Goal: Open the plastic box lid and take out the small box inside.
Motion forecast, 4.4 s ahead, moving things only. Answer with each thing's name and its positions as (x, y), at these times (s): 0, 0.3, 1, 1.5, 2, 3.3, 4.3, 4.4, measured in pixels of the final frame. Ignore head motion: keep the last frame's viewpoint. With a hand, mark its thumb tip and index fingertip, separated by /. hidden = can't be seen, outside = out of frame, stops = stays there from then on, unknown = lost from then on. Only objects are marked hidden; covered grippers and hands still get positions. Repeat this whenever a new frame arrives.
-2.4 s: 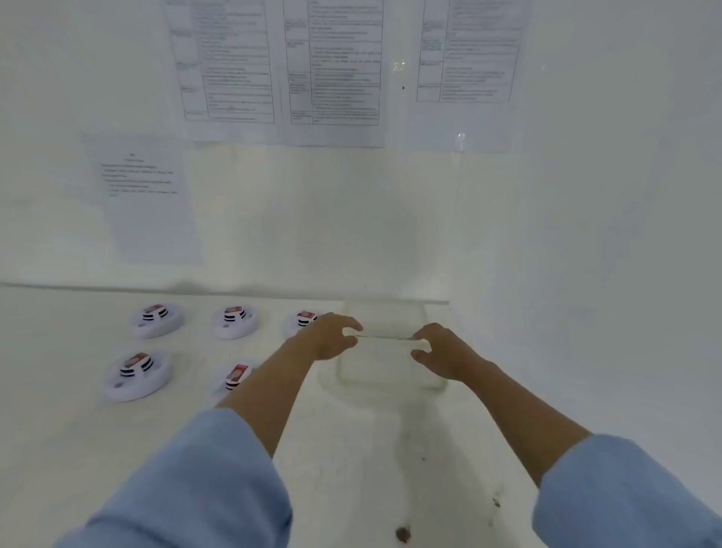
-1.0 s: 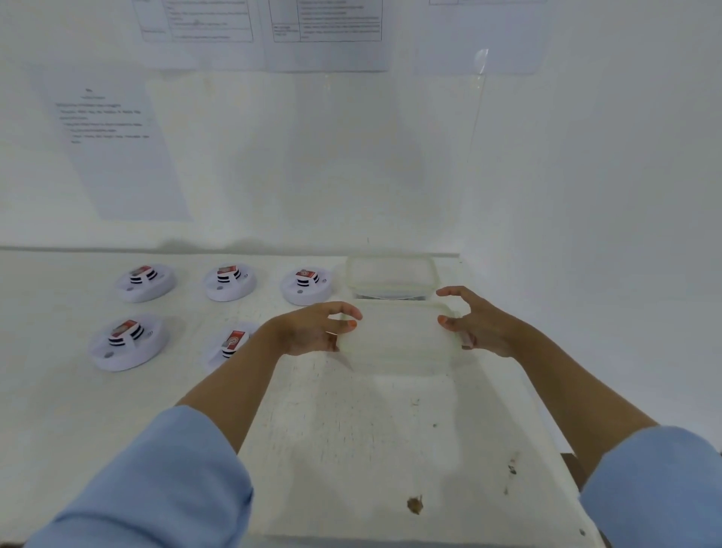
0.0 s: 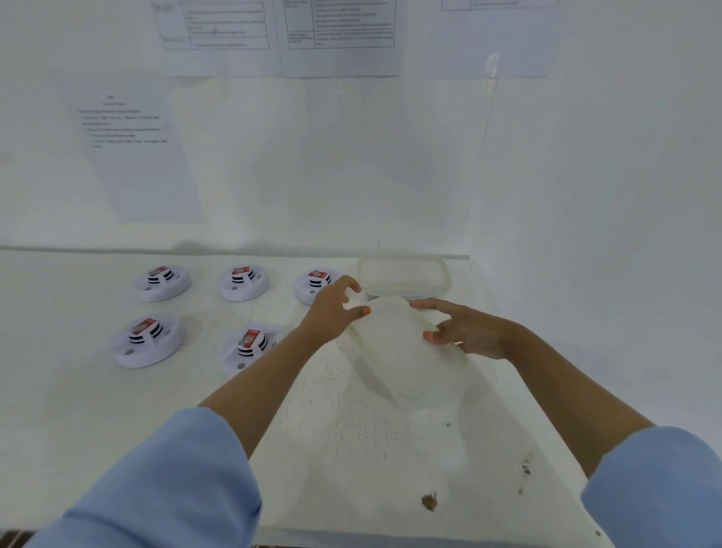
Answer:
large clear lid with green rim: (404, 345) (412, 348) (415, 348) (415, 348) (416, 348) (407, 337) (404, 308) (405, 302)
large clear plastic box: (405, 364) (413, 368) (417, 369) (417, 368) (418, 368) (409, 355) (403, 332) (403, 332)
left hand: (369, 306)/(359, 292) (377, 340)/(366, 319) (383, 339)/(375, 310) (382, 338)/(374, 309) (379, 344)/(378, 313) (388, 342)/(364, 295) (350, 309)/(346, 274) (346, 307)/(349, 278)
right hand: (423, 339)/(410, 309) (432, 338)/(421, 307) (435, 340)/(422, 314) (434, 337)/(423, 308) (436, 339)/(422, 315) (453, 353)/(442, 296) (470, 316)/(461, 305) (475, 315)/(472, 304)

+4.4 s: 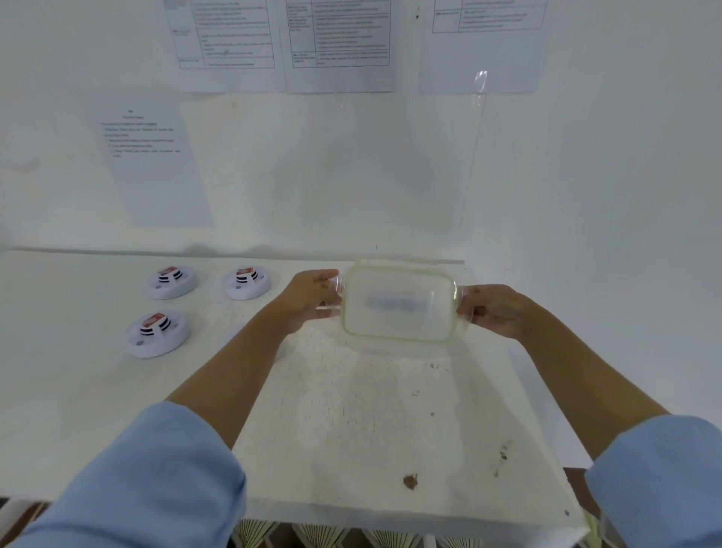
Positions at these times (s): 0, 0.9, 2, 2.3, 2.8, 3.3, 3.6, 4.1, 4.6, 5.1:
large clear lid with green rim: (398, 303) (389, 397) stops
left hand: (339, 303)/(343, 277) (309, 385)/(335, 389) (367, 274)/(368, 262) (366, 275)/(371, 264) (365, 275)/(364, 265) (370, 254)/(341, 247) (378, 264)/(352, 247) (378, 265)/(361, 258) (379, 264)/(361, 248) (370, 260)/(337, 240)
right hand: (460, 312)/(457, 302) (488, 404)/(450, 397) (426, 278)/(421, 261) (427, 281)/(420, 263) (426, 278)/(422, 258) (418, 273)/(427, 250) (421, 263)/(424, 250) (413, 269)/(412, 250) (414, 268)/(414, 251) (425, 250)/(441, 237)

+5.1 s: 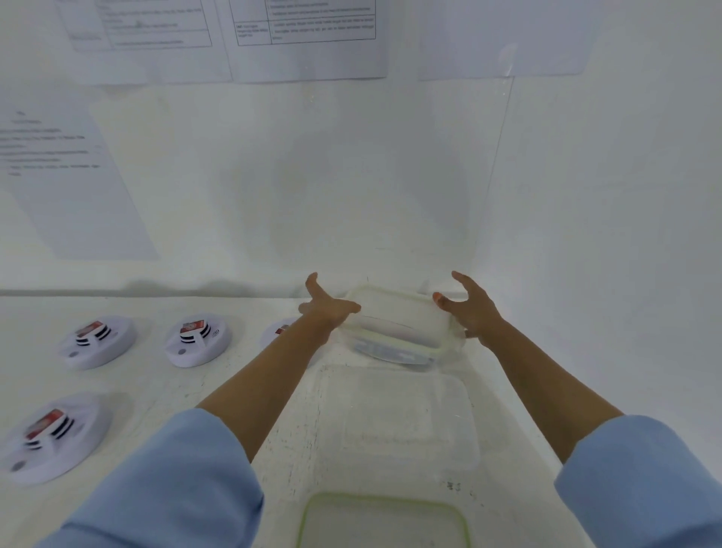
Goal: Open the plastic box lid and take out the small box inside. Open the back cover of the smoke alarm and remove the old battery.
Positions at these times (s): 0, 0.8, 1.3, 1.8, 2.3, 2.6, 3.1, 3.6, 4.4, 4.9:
small clear lid with green rim: (399, 316) (392, 314) (396, 284) (403, 384) outside outside outside (400, 524) (404, 501) (404, 501)
left hand: (359, 307)/(315, 278) (348, 321)/(352, 293) (335, 289)/(327, 243) (310, 400)/(306, 389) outside outside outside/(310, 497) (324, 542)/(326, 478) (286, 472)/(283, 417) (144, 515)/(169, 415)
right hand: (431, 293)/(451, 271) (435, 319)/(429, 300) (453, 302)/(466, 244) (489, 407)/(503, 395) outside outside outside/(446, 539) (470, 537)/(458, 495) (417, 453)/(424, 402) (208, 490)/(239, 408)

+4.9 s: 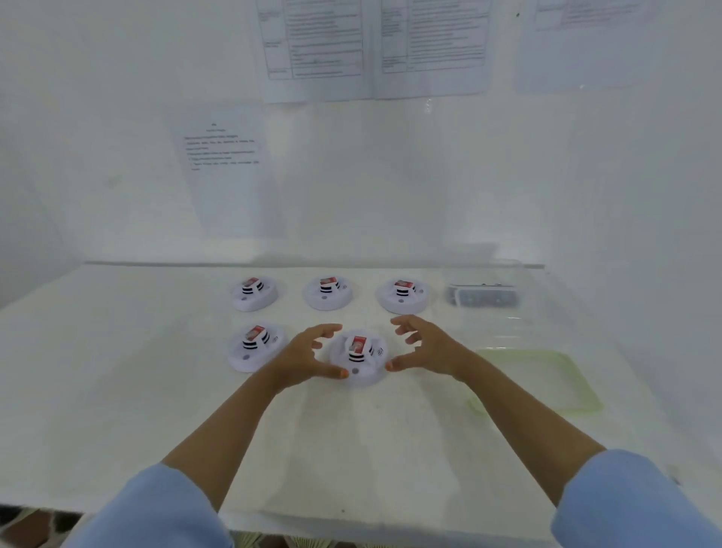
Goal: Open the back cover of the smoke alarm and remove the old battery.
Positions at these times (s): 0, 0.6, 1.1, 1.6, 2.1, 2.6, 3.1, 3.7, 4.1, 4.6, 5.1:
round white smoke alarm: (360, 355) (360, 355) (417, 292) (493, 279) (502, 276) (497, 267) (497, 268) (487, 269) (483, 267) (482, 263) (449, 275)
white back cover plate: hidden hidden hidden hidden (505, 274) (498, 264) (498, 266) (489, 266) (485, 264) (486, 259) (509, 317)
left hand: (353, 376)/(343, 327) (351, 380)/(351, 329) (413, 324)/(405, 264) (510, 321)/(485, 267) (508, 313)/(477, 242) (507, 305)/(480, 245) (508, 303)/(488, 246) (496, 301)/(479, 248) (492, 298)/(475, 246) (491, 296)/(472, 245) (461, 314)/(437, 252)
right hand: (386, 368)/(390, 324) (366, 383)/(370, 338) (417, 320)/(424, 271) (519, 271)/(505, 259) (517, 279)/(511, 253) (502, 280)/(501, 239) (503, 288)/(493, 252) (491, 292)/(481, 251) (492, 287)/(474, 248) (490, 281)/(476, 243) (528, 340)/(499, 298)

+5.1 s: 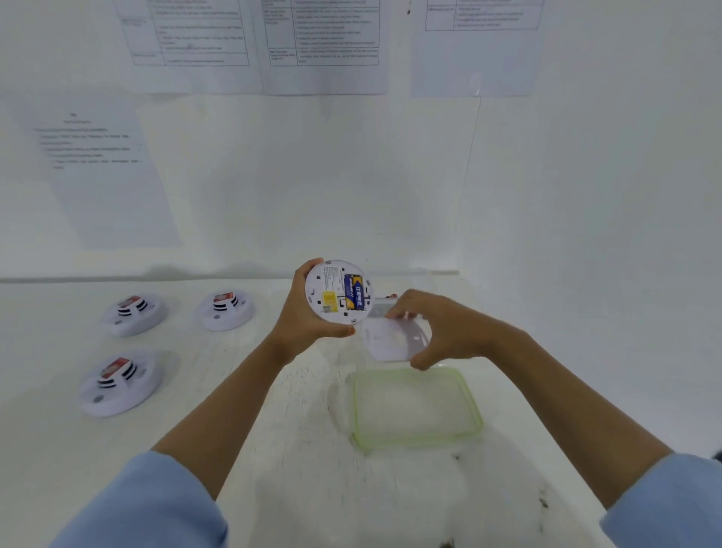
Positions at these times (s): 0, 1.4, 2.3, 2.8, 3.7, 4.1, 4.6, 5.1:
round white smoke alarm: (340, 293) (345, 289) (341, 281) (342, 279) (332, 273) (342, 273) (339, 274) (334, 272)
white back cover plate: (395, 339) (404, 407) stops
blue and yellow battery: (359, 292) (367, 290) (361, 279) (361, 279) (362, 338) stops
blue and yellow battery: (349, 293) (354, 288) (351, 278) (351, 278) (346, 273) (354, 274) (355, 275) (382, 286)
left hand: (352, 335)/(328, 267) (354, 326)/(343, 267) (353, 316)/(335, 260) (350, 317)/(335, 259) (342, 309)/(323, 250) (349, 310)/(331, 253) (350, 309)/(332, 253) (345, 307)/(326, 251)
right hand: (413, 363)/(388, 317) (354, 300)/(350, 273) (352, 288)/(350, 274) (348, 301)/(350, 270) (363, 261)/(362, 260) (349, 273)/(358, 263) (348, 273)/(362, 261) (378, 279)/(381, 274)

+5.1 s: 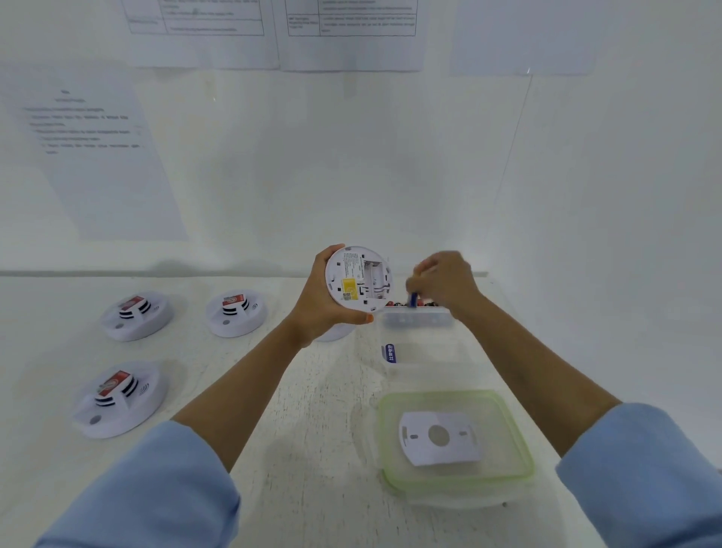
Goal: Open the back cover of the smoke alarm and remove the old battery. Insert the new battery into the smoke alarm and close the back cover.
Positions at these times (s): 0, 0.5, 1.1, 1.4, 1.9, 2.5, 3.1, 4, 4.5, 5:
round white smoke alarm: (359, 279) (354, 274) (359, 264) (357, 267) (362, 276) (364, 279) (368, 282) (362, 270) (359, 274) (365, 286)
blue and yellow battery: (414, 297) (399, 354) stops
black and red battery: hidden hidden hidden (388, 292) (384, 278) (379, 281) (379, 284) (371, 270) (370, 274) (377, 285)
black and red battery: hidden hidden hidden hidden hidden hidden hidden hidden (380, 270) (387, 285)
left hand: (371, 319)/(349, 254) (365, 315)/(343, 248) (368, 298)/(348, 241) (366, 302)/(348, 245) (372, 318)/(356, 251) (376, 323)/(361, 254) (378, 324)/(364, 259) (370, 307)/(355, 249) (370, 314)/(350, 250) (380, 333)/(357, 261)
right hand: (408, 287)/(412, 281) (410, 316)/(411, 314) (385, 311)/(378, 301) (381, 299)/(386, 294) (377, 291)/(374, 273) (383, 293)/(371, 264) (381, 286)/(375, 261) (388, 309)/(388, 298) (377, 264)/(380, 255) (386, 275)/(385, 269)

